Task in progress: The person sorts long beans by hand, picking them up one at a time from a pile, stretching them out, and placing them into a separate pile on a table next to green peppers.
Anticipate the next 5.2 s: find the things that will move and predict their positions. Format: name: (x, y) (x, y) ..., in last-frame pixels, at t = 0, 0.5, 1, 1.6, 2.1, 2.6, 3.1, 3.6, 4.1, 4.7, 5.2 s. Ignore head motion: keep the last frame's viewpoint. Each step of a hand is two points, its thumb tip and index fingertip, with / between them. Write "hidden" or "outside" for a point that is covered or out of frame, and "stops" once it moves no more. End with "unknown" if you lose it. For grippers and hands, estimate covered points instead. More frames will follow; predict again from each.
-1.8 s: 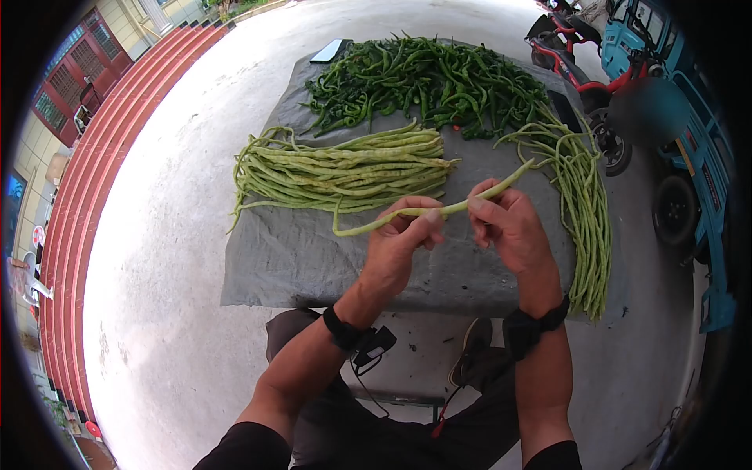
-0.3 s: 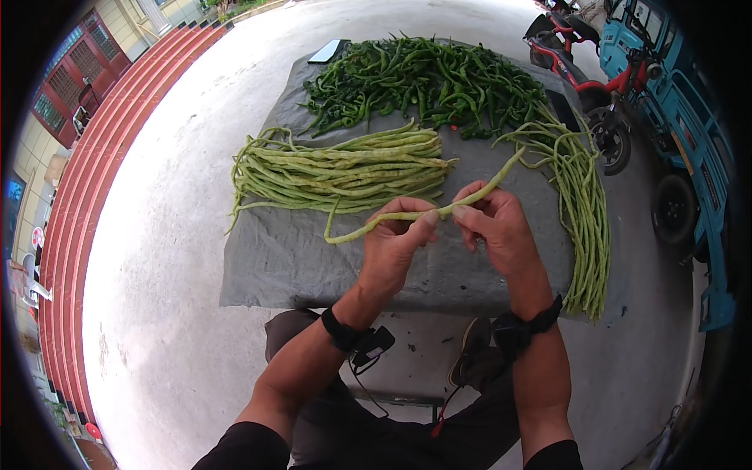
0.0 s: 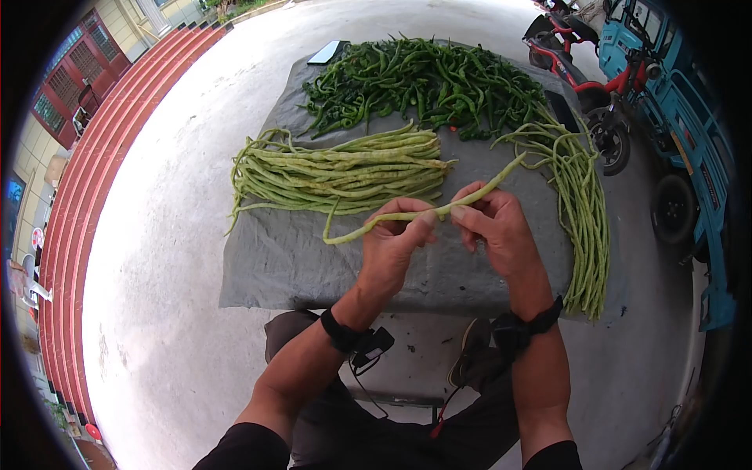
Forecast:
light green long bean with hooked tip: (407, 216) (411, 214) (420, 208) (430, 206) (431, 206) (429, 207) (403, 204) (393, 192) (601, 204) (600, 221) hidden
left hand: (427, 216)/(427, 210) (424, 212)/(425, 210) (422, 208)/(422, 207) (422, 209)/(422, 207) (420, 208)/(422, 208) (420, 207)/(422, 207) (412, 203)/(415, 202) (371, 186)/(390, 182) (419, 207)/(424, 182) (437, 222)/(448, 211) (449, 242)/(455, 240)
right hand: (457, 209)/(455, 204) (467, 198)/(463, 196) (497, 179)/(487, 176) (506, 174)/(496, 174) (526, 169)/(515, 167) (546, 164)/(534, 167) (487, 212)/(493, 188) (469, 214)/(468, 212) (607, 225)/(607, 232) (602, 254)/(606, 260) (584, 228)/(590, 233)

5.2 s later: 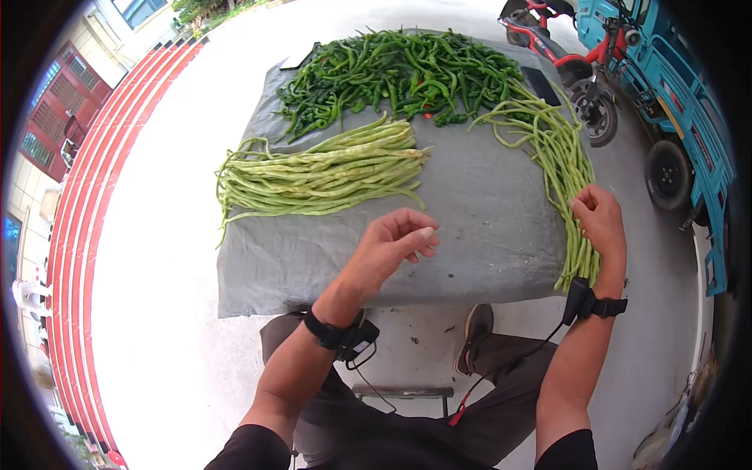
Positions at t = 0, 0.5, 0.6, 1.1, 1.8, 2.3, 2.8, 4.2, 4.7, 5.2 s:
slender green long bean: hidden hidden hidden hidden (288, 197) (303, 201) (330, 206) (344, 200) (345, 194) (376, 193)
left hand: (427, 231)/(434, 228) (431, 266)/(426, 267) (425, 267)/(420, 268) (406, 259)/(405, 258) (375, 207)/(388, 193) (352, 203)/(381, 189) (350, 207)/(376, 189) (367, 198)/(375, 186) (356, 196)/(365, 186) (345, 194)/(362, 185)
right hand: (572, 202)/(579, 206) (434, 215)/(433, 200) (419, 215)/(414, 199) (398, 217)/(386, 198) (412, 218)/(403, 211) (444, 215)/(441, 205) (472, 202)/(477, 187) (488, 204)/(494, 203) stops

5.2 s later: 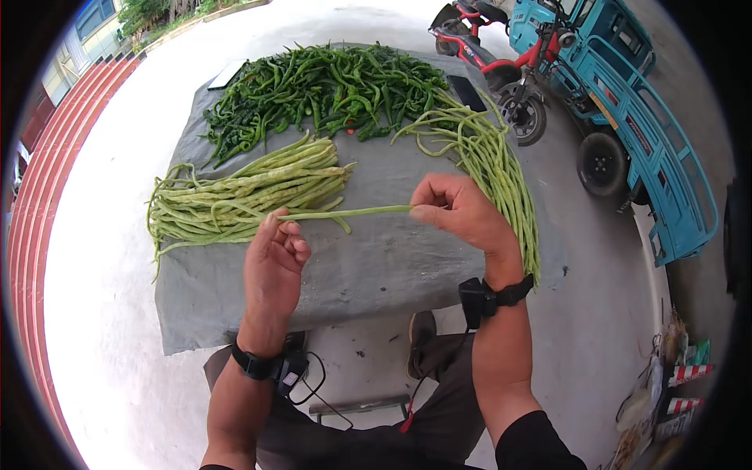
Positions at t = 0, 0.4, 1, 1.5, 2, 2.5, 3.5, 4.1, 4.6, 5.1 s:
slender green long bean: (300, 216) (525, 129) (517, 167) hidden hidden hidden hidden hidden hidden hidden
bumpy yellowish long bean: hidden hidden hidden hidden hidden hidden hidden (235, 223) (260, 227) (298, 235)
left hand: (269, 219)/(286, 208) (313, 232)/(320, 219) (344, 244)/(347, 236) (354, 255)/(358, 248) (318, 253)/(313, 234) (276, 233)/(265, 211) (248, 211)/(243, 208) (275, 233)/(275, 236) (271, 222)/(266, 219) (293, 241)/(293, 232)
right hand: (413, 214)/(419, 210) (530, 163)/(529, 171) (525, 206)/(529, 213) (520, 213)/(531, 218) (442, 197)/(452, 197) (395, 205)/(405, 200) (402, 208)/(411, 202) (325, 246)/(319, 208) (350, 238)/(350, 235) (408, 232)/(405, 232)

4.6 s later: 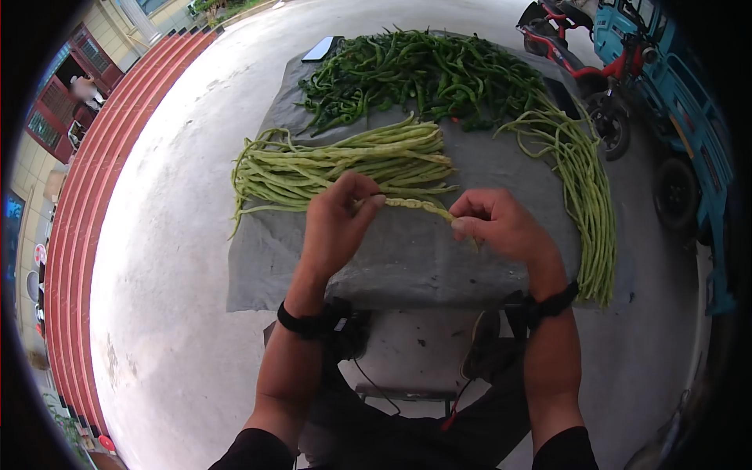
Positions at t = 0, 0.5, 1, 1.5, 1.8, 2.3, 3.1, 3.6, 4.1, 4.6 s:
bumpy yellowish long bean: (367, 199) (403, 213) (398, 222) (406, 196) (401, 185) (417, 195) (603, 197) (602, 218) hidden hidden
left hand: (379, 196)/(373, 192) (397, 218)/(398, 210) (385, 224)/(387, 216) (386, 198)/(383, 184) (390, 194)/(389, 170) (390, 190)/(393, 166) (582, 189)/(598, 141) (524, 238)/(529, 220) (431, 216)/(432, 205) (378, 182)/(374, 158)
right hand: (456, 224)/(455, 222) (508, 228)/(505, 227) (493, 234)/(496, 231) (501, 236)/(504, 233) (510, 238)/(513, 225) (500, 245)/(505, 241) (606, 247)/(608, 251) (601, 255)/(611, 262) (572, 222)/(582, 221) (516, 214)/(524, 208)

